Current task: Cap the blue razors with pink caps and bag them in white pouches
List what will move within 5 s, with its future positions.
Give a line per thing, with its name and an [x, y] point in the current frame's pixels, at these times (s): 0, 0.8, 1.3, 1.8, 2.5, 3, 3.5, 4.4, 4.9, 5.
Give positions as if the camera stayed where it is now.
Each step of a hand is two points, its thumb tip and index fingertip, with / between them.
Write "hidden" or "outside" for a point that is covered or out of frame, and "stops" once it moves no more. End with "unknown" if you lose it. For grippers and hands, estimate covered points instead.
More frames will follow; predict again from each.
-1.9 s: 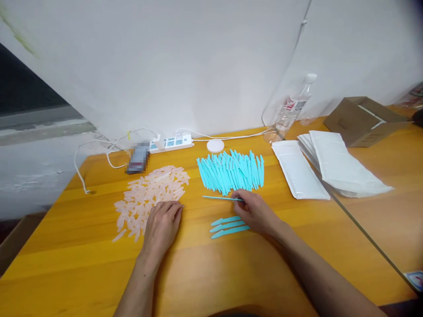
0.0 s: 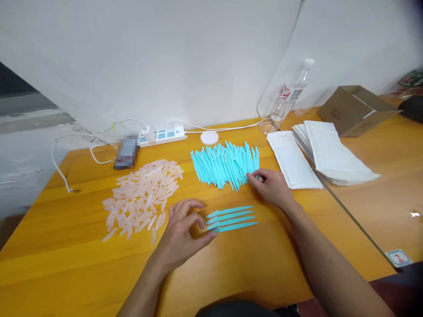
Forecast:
blue razor: hidden [237, 156] [220, 200] [222, 198] [222, 196] [222, 197] [231, 218] [234, 234] stops
pink razor cap: hidden [165, 197] [184, 196] [189, 206] [198, 202] [201, 201] [211, 225] [215, 239] stops
left hand: [210, 231]/[202, 230] [170, 198]/[170, 192] [182, 199]/[183, 189] [190, 211]/[194, 206] [193, 202]/[190, 203] [194, 199]/[195, 205] [215, 228]/[219, 222] [172, 200]/[170, 201] [168, 199]/[167, 200] [165, 200]/[167, 197]
right hand: [248, 174]/[252, 182] [245, 163]/[246, 164] [233, 202]/[231, 201] [234, 202]/[232, 204] [237, 194]/[239, 197] [237, 194]/[240, 198] [245, 204]/[253, 214] [243, 166]/[248, 166] [242, 167]/[245, 169] [243, 167]/[245, 170]

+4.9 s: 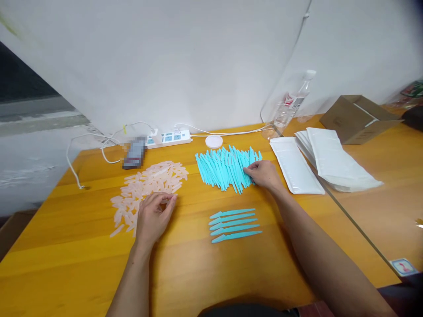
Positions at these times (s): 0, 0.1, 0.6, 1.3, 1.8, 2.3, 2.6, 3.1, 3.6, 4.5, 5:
blue razor: [252, 166] [252, 165] [230, 193] [229, 195] [228, 195] [227, 198] [232, 219] [242, 242] stops
blue razor: hidden hidden hidden hidden hidden hidden hidden hidden [243, 178] [230, 198] [229, 198]
pink razor cap: [165, 204] [164, 204] [178, 201] [196, 196] [201, 201] [208, 202] [214, 226] [221, 243] stops
pink razor cap: hidden hidden hidden hidden hidden hidden hidden hidden [168, 206] [197, 201] [203, 201]
left hand: [174, 199]/[173, 200] [172, 199]/[173, 197] [179, 199]/[181, 198] [195, 200]/[194, 196] [200, 202]/[202, 202] [204, 202]/[207, 208] [219, 229]/[226, 221] [217, 230]/[215, 228] [168, 202]/[166, 205] [196, 199]/[194, 194] [201, 203]/[201, 205]
right hand: [246, 170]/[248, 173] [247, 171]/[248, 173] [239, 194]/[239, 198] [237, 194]/[238, 200] [236, 195]/[237, 200] [234, 199]/[236, 204] [245, 208]/[247, 216] [252, 177]/[258, 185] [243, 176]/[245, 180] [240, 199]/[239, 202] [239, 198]/[239, 202]

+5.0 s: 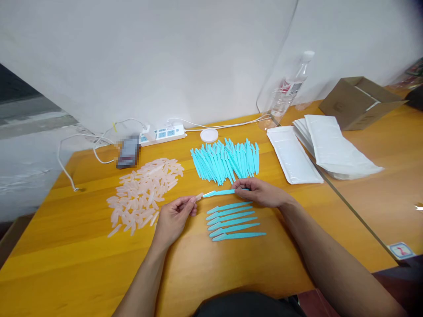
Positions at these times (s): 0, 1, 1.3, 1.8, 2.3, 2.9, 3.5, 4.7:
blue razor: [225, 192] [249, 248] [241, 241] stops
blue razor: hidden hidden hidden hidden [238, 172] [235, 168] [224, 191] [245, 251]
pink razor cap: [199, 197] [229, 250] [221, 245] stops
pink razor cap: hidden hidden [164, 217] [162, 217] [163, 214] [192, 200] [196, 194] [222, 252]
left hand: [196, 199]/[197, 201] [224, 249]/[232, 243] [210, 241]/[213, 230] [158, 229]/[158, 224] [168, 218]/[169, 211] [190, 196]/[188, 193] [193, 197]/[190, 193] [171, 221]/[170, 212]
right hand: [234, 192]/[235, 196] [246, 174]/[251, 183] [242, 173]/[248, 180] [233, 171]/[237, 173] [237, 167]/[238, 168] [240, 165]/[239, 167] [231, 192]/[235, 197] [237, 175]/[241, 176]

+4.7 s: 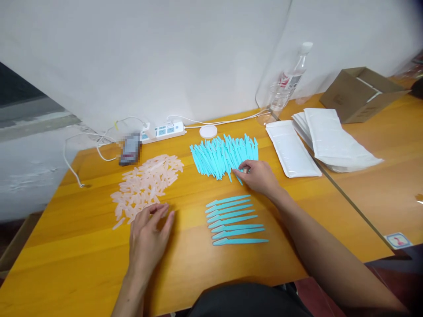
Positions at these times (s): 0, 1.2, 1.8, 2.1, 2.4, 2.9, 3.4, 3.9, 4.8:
blue razor: [238, 232] [238, 232] [238, 232] [238, 232] [238, 232] [239, 228] [236, 226] [235, 223] [233, 227]
blue razor: [241, 241] [241, 241] [241, 241] [241, 241] [241, 241] [241, 232] [236, 229] [237, 226] [235, 230]
blue razor: [237, 173] [225, 182] [221, 195] [238, 232] [243, 248] [241, 236] [239, 233] [238, 232] [237, 236]
pink razor cap: hidden [180, 195] [206, 198] [213, 239] [222, 250] hidden hidden hidden [216, 242]
left hand: [172, 214]/[170, 206] [182, 196]/[183, 191] [210, 198]/[210, 194] [215, 241]/[223, 230] [222, 252]/[225, 234] [246, 238]/[249, 213] [232, 224]/[235, 203] [233, 229]/[241, 210] [213, 218]/[212, 190]
right hand: [235, 170]/[240, 171] [232, 184]/[240, 190] [229, 196]/[234, 202] [240, 197]/[244, 203] [240, 174]/[244, 180] [241, 169]/[244, 173] [241, 170]/[243, 174] [241, 169]/[242, 174] [295, 172]/[297, 162]

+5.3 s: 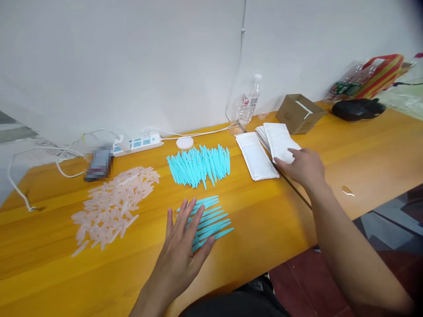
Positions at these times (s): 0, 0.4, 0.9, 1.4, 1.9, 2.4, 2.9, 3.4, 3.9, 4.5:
blue razor: [200, 207] [200, 207] [200, 207] [200, 207] [200, 207] [200, 207] [200, 207] [200, 207] [207, 190] hidden
white padded pouch: [284, 145] [284, 146] [257, 206] [262, 222] [265, 210] [263, 201] [252, 197] [258, 198] stops
left hand: [206, 239]/[206, 210] [220, 252]/[221, 219] [248, 224]/[246, 211] [229, 221]/[221, 205] [217, 202]/[215, 195] [200, 185]/[197, 174] [223, 209]/[228, 214] [207, 200]/[209, 203] [197, 193]/[197, 188] [230, 205]/[235, 210]
right hand: [276, 162]/[285, 158] [271, 159]/[273, 157] [250, 215]/[260, 225] [249, 229]/[230, 198] [251, 218]/[238, 190] [245, 212]/[233, 195] [232, 215]/[218, 192] [237, 214]/[223, 185] [235, 211]/[222, 182] [234, 211]/[223, 182]

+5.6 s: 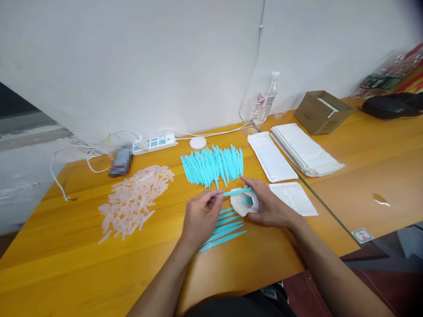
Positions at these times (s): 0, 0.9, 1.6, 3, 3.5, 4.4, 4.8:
blue razor: [218, 213] [203, 192] hidden hidden hidden hidden hidden
blue razor: [220, 224] [220, 224] [220, 224] [220, 223] [211, 203] [219, 197] hidden
pink razor cap: hidden [202, 231] hidden hidden hidden [199, 195] hidden
left hand: [219, 198]/[222, 197] [206, 196]/[207, 190] [233, 206]/[237, 209] [228, 216]/[228, 219] [209, 207]/[211, 208] [202, 193]/[200, 191] [236, 207]/[240, 214]
right hand: [249, 211]/[240, 179] [246, 210]/[236, 180] [243, 210]/[234, 180] [243, 211]/[231, 182] [243, 211]/[231, 183] [241, 212]/[231, 183] [239, 212]/[230, 183]

